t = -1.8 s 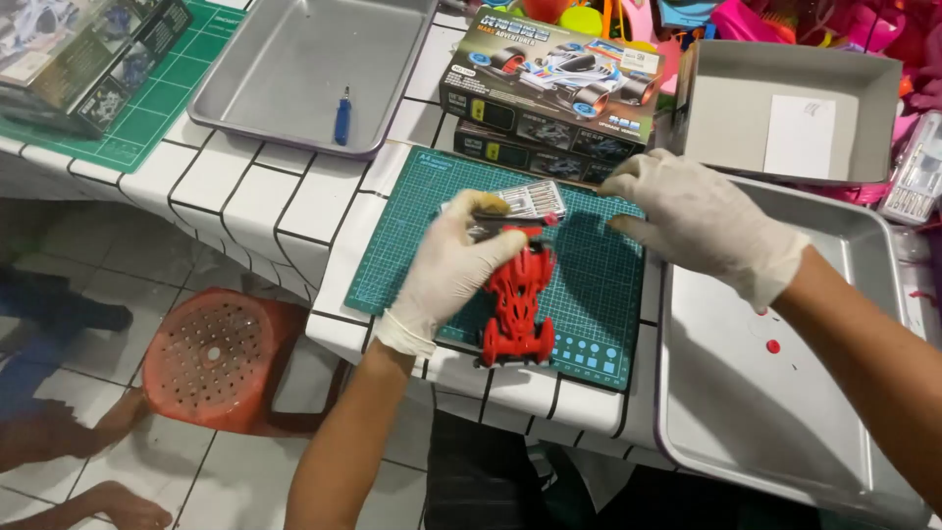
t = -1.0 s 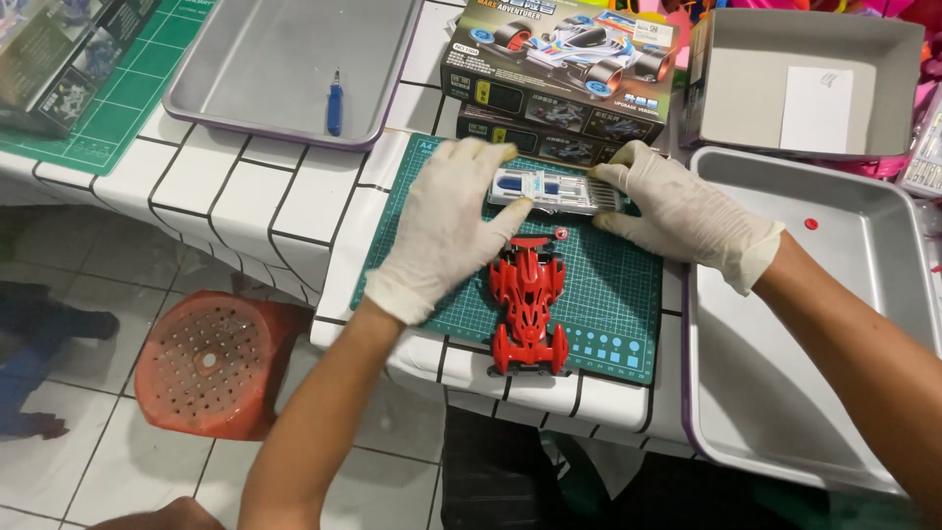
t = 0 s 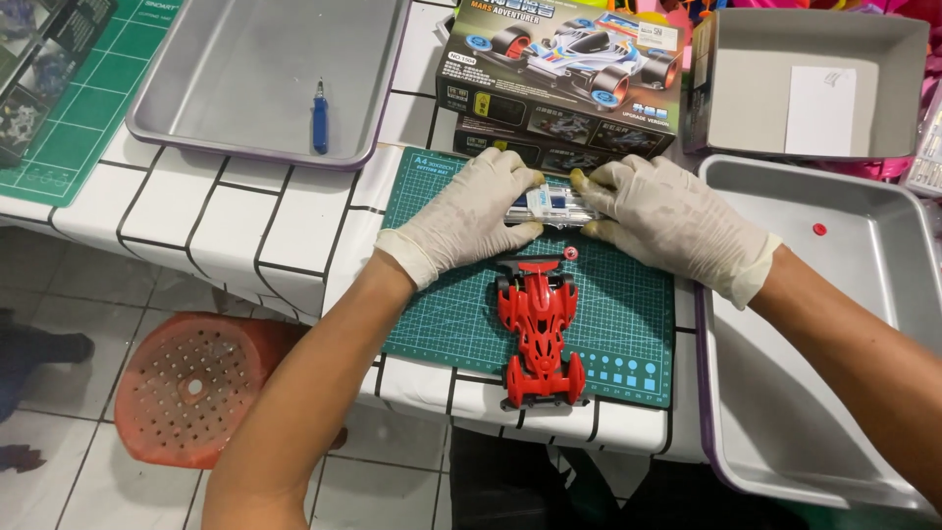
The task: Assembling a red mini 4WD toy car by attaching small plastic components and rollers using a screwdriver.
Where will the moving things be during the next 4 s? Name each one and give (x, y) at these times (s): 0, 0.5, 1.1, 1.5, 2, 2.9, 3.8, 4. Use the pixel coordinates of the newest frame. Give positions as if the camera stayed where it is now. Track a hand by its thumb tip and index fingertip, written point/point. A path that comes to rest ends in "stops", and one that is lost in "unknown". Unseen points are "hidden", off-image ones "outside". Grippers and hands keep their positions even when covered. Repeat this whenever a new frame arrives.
white screwdriver bit case with clear lid: (559, 205) (564, 207) (562, 208) (557, 210) (560, 209) (522, 211) stops
dark blue screwdriver with metal bit socket: (535, 206) (535, 206) (535, 206) (535, 206) (535, 206) (536, 208) (531, 200) (505, 147)
left hand: (539, 229)/(538, 186) (537, 240)/(535, 139) (512, 205)/(522, 173) (515, 238)/(508, 197) (522, 243)/(510, 188) (532, 228)/(521, 191) (530, 215)/(524, 194) (501, 172)/(492, 170)
right hand: (589, 232)/(583, 194) (610, 189)/(597, 169) (590, 210)/(581, 198) (585, 219)/(573, 205) (589, 232)/(570, 213) (589, 155)/(577, 127) (586, 157)/(569, 124) (613, 144)/(620, 114)

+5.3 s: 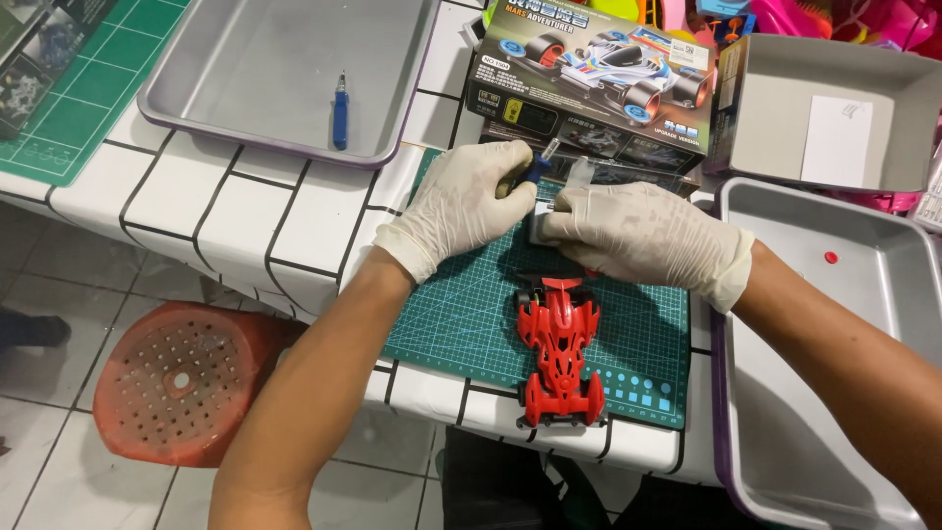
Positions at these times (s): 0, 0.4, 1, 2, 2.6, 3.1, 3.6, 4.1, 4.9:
dark blue screwdriver with metal bit socket: (536, 168) (535, 168) (537, 177) (537, 175) (536, 176) (537, 177) (546, 197) (545, 195) (560, 188)
small metal screwdriver bit: hidden hidden hidden hidden hidden hidden (597, 182) (601, 185) (618, 171)
left hand: (531, 185)/(524, 182) (530, 188)/(522, 185) (531, 194)/(531, 191) (527, 194)/(528, 190) (527, 195)/(530, 191) (527, 195)/(532, 191) (543, 212)/(544, 193) (542, 206)/(542, 193) (554, 202)/(548, 186)
right hand: (557, 247)/(553, 241) (561, 248)/(540, 242) (563, 244)/(534, 241) (560, 248)/(549, 239) (560, 251)/(534, 240) (563, 244)/(557, 225) (599, 181)/(601, 154) (601, 189)/(607, 164) (633, 187)/(625, 160)

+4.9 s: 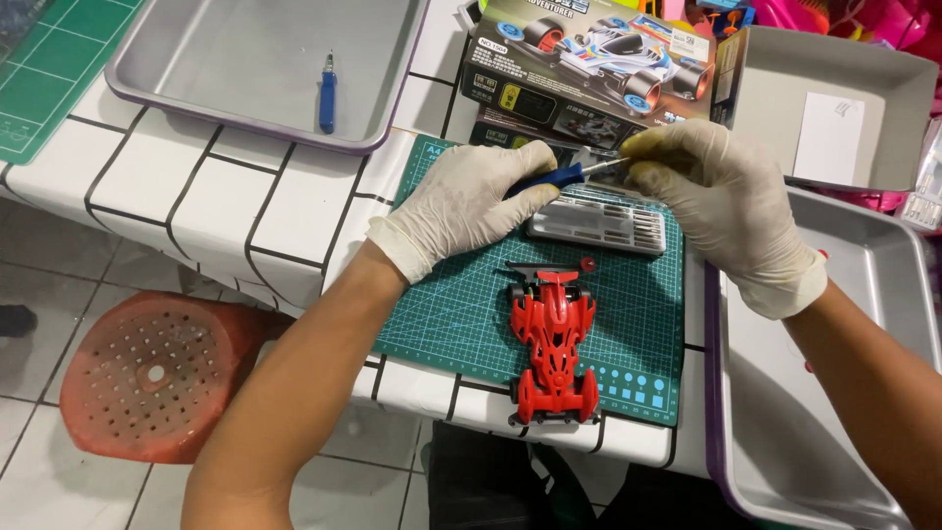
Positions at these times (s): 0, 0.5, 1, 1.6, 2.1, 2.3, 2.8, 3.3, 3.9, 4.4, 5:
red mini 4WD toy car: (553, 344) (553, 344) (553, 344) (555, 354) (545, 321) (557, 312) (577, 308) (579, 316) stops
dark blue screwdriver with metal bit socket: (556, 178) (578, 170) (699, 186) (734, 313) (580, 370) (601, 359) (678, 301) (591, 257) (572, 266) (562, 261) (576, 254)
small metal screwdriver bit: (618, 162) (614, 126) (642, 199) (676, 286) (550, 375) (575, 363) (637, 302) (552, 255) (534, 265) stops
left hand: (551, 193)/(545, 176) (570, 196)/(557, 170) (577, 290)/(577, 237) (554, 282)/(522, 261) (531, 259)/(493, 246) (519, 264)/(495, 264) (496, 265)/(497, 224) (515, 263)/(505, 258) (518, 269)/(525, 259) (514, 271)/(521, 259) (514, 272)/(516, 258)
right hand: (633, 178)/(626, 150) (615, 178)/(594, 140) (707, 206)/(682, 188) (693, 322)/(694, 289) (552, 410)/(590, 367) (589, 374)/(609, 344) (651, 328)/(652, 275) (601, 274)/(571, 238) (594, 274)/(560, 241) (602, 253)/(553, 239) (614, 236)/(544, 236)

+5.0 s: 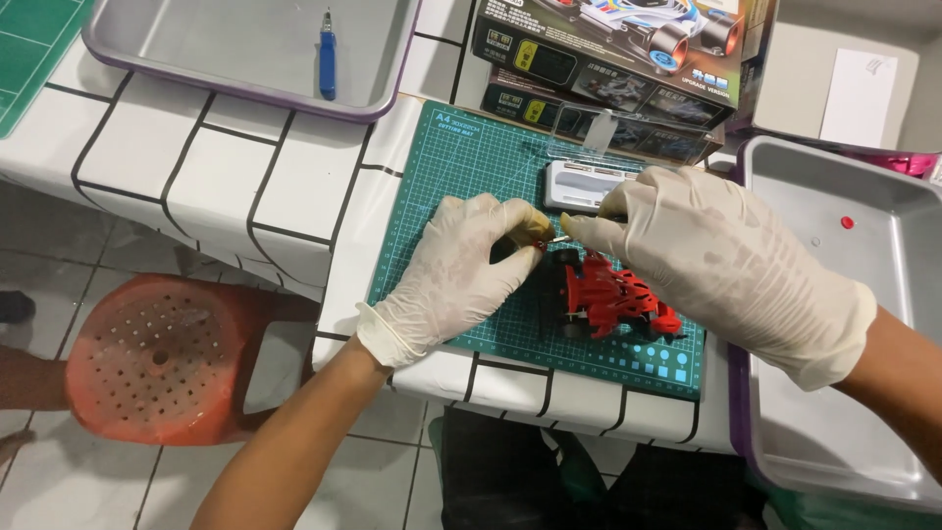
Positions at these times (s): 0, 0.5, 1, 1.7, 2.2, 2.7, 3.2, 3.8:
red mini 4WD toy car: (612, 297) (602, 305) (584, 315) (603, 313) (603, 315) (608, 310) (610, 314) (614, 307)
dark blue screwdriver with metal bit socket: (606, 230) (581, 234) hidden hidden hidden (562, 245) (563, 249) (570, 244)
right hand: (648, 209)/(574, 211) (593, 212)/(572, 221) (607, 229)/(594, 244) (610, 212)/(593, 234) (601, 216)/(585, 236) (574, 239)/(591, 244) (566, 248)/(620, 258) (614, 222)/(603, 245)

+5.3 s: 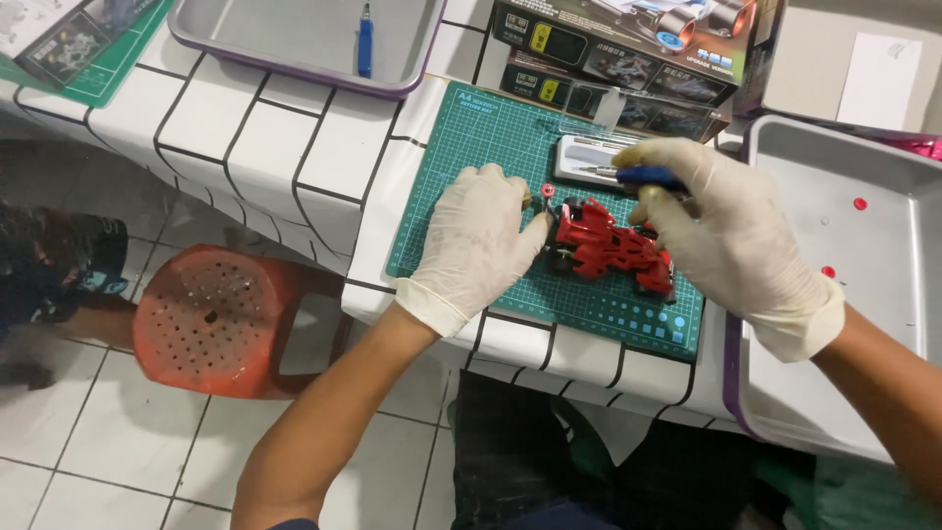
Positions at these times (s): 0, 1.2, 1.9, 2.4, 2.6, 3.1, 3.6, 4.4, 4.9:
red mini 4WD toy car: (606, 250) (616, 267) (646, 273) (650, 270) (651, 271) (663, 275) (668, 266) (664, 270) (666, 284)
dark blue screwdriver with metal bit socket: (642, 175) (664, 224) (701, 287) (683, 292) (685, 294) (704, 298) (712, 281) (724, 288) (744, 270)
small metal screwdriver bit: (584, 169) (605, 199) (624, 277) (623, 293) (624, 295) (638, 295) (652, 280) (650, 299) (667, 269)
left hand: (554, 214)/(516, 212) (582, 265)/(577, 218) (593, 288)/(589, 271) (595, 294)/(598, 285) (595, 295)/(601, 288) (611, 291)/(617, 289) (632, 275)/(632, 270) (616, 269)/(624, 273) (615, 259)/(618, 244)
right hand: (649, 194)/(623, 158) (647, 288)/(634, 230) (709, 294)/(685, 266) (708, 295)/(669, 272) (714, 294)/(670, 274) (734, 303)/(698, 272) (775, 290)/(712, 243) (740, 308)/(715, 252) (741, 288)/(739, 250)

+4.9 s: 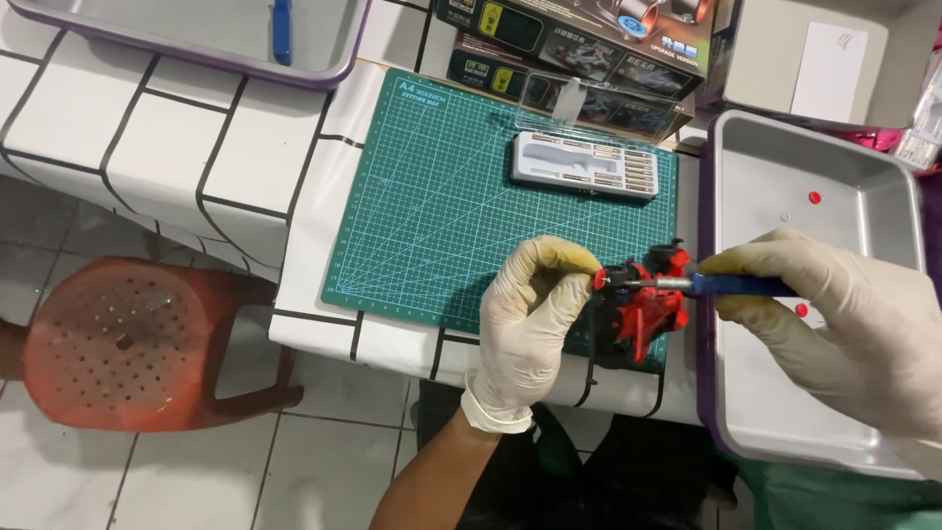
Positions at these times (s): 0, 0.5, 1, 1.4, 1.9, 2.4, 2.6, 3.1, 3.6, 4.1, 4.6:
red mini 4WD toy car: (645, 306) (641, 303) (647, 306) (647, 309) (653, 297) (597, 269) (587, 262) stops
dark blue screwdriver with metal bit socket: (721, 284) (733, 302) (733, 308) (729, 313) (742, 318) (712, 335) (724, 335) (651, 309) (649, 304) (642, 300) (628, 300)
small metal screwdriver bit: (640, 283) (658, 281) (645, 290) (644, 303) (654, 307) (635, 331) (651, 329) (579, 309) stops
left hand: (588, 278)/(591, 262) (601, 276)/(608, 267) (597, 287)/(618, 294) (607, 296)/(626, 307) (592, 284)/(606, 300) (517, 276)/(542, 294) (522, 288)/(538, 287) (541, 306)/(558, 303) (545, 303)/(553, 296) (547, 307)/(548, 298) (543, 315)/(547, 306)
right hand: (718, 302)/(717, 263) (730, 317)/(731, 287) (726, 325)/(722, 281) (724, 325)/(728, 286) (735, 328)/(737, 289) (710, 348)/(699, 314) (727, 347)/(725, 314) (659, 317)/(647, 282) (668, 304)/(642, 283) (665, 307)/(624, 284) (664, 288)/(613, 259)

